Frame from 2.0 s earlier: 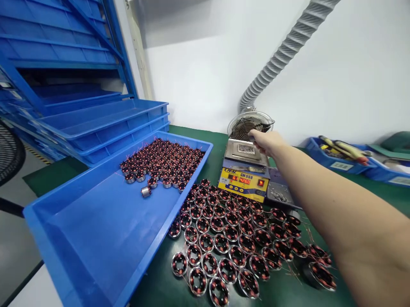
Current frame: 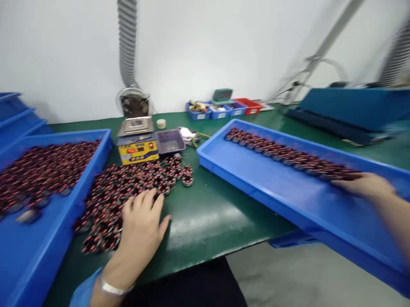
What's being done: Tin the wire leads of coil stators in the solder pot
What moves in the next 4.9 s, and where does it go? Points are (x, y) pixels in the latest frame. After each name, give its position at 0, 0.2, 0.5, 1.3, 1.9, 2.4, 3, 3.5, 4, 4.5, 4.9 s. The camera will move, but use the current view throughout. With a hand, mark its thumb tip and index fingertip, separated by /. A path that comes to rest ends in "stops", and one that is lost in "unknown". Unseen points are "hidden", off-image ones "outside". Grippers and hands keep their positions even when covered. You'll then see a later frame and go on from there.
copper-wound coil stator: (188, 181) (188, 181) (185, 193) (174, 233) (174, 237) (168, 244) (171, 247) (171, 246) (171, 246) stops
left hand: (165, 209)/(165, 196) (172, 204)/(171, 190) (192, 181)/(188, 176) (176, 239)/(169, 220) (179, 241)/(174, 214) (170, 240)/(165, 235) (166, 228)/(163, 231) (166, 228)/(164, 229) (166, 228)/(164, 229) (167, 228)/(165, 229) (169, 234)/(167, 231)

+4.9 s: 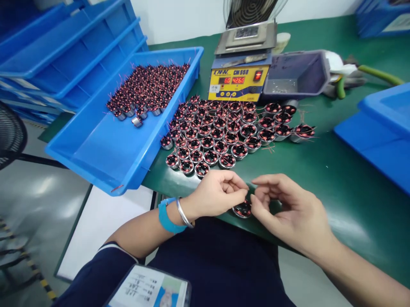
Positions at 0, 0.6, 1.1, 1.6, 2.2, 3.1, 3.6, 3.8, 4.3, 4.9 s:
left hand: (247, 194)/(246, 191) (254, 192)/(252, 183) (255, 189)/(253, 189) (255, 188)/(251, 189) (258, 192)/(257, 192) (258, 187)/(255, 190) (257, 189)/(254, 191) (256, 189)/(255, 192) (261, 189)/(254, 192) (264, 196)/(255, 195)
right hand: (252, 194)/(251, 185) (269, 186)/(260, 177) (265, 187)/(263, 190) (267, 193)/(263, 193) (258, 183)/(261, 179) (269, 190)/(261, 189) (267, 195)/(255, 189) (266, 193)/(254, 189) (267, 198)/(255, 194) (277, 202)/(259, 197)

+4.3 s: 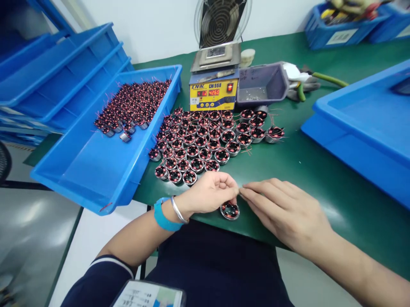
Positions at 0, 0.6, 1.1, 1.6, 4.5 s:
copper-wound coil stator: (229, 210) (231, 212) (231, 214) (232, 215) (224, 14)
left hand: (242, 191)/(237, 195) (245, 197)/(238, 196) (248, 203)/(239, 199) (251, 205)/(239, 201) unknown
right hand: (247, 198)/(238, 196) (256, 202)/(242, 199) (255, 202)/(242, 199) (261, 205)/(244, 202) (209, 14)/(225, 28)

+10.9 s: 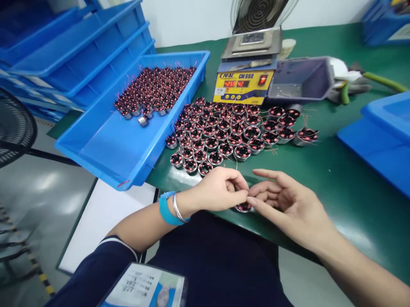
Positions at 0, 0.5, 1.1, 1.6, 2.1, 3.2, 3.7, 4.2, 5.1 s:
copper-wound coil stator: (243, 205) (246, 202) (247, 203) (250, 204) (249, 204) (250, 209) (252, 211) (252, 206) (253, 206)
left hand: (249, 194)/(245, 192) (252, 186)/(249, 185) (256, 186)/(250, 186) (256, 189)/(253, 187) (250, 187)/(249, 186) (255, 192)/(252, 187) (261, 194)/(259, 179) (263, 190)/(262, 189) (270, 192)/(267, 192)
right hand: (248, 197)/(250, 174) (254, 190)/(247, 172) (259, 187)/(251, 176) (268, 189)/(258, 180) (266, 194)/(256, 179) (263, 190)/(265, 192) (295, 191)/(281, 191) (273, 185)/(267, 189) (276, 188)/(270, 188)

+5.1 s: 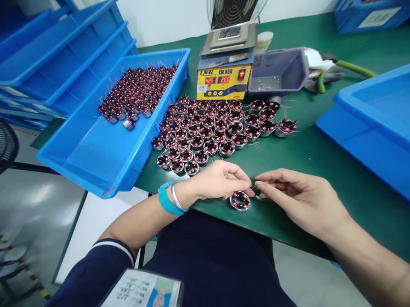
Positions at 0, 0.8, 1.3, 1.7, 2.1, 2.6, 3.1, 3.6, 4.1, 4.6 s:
right hand: (253, 182)/(252, 182) (252, 181)/(252, 182) (251, 180)/(252, 186) (258, 178)/(251, 176) (259, 180)/(253, 185) (262, 184)/(253, 184) (261, 187)/(254, 187) (264, 189)/(253, 185) (255, 182)/(259, 200) (255, 183)/(261, 203)

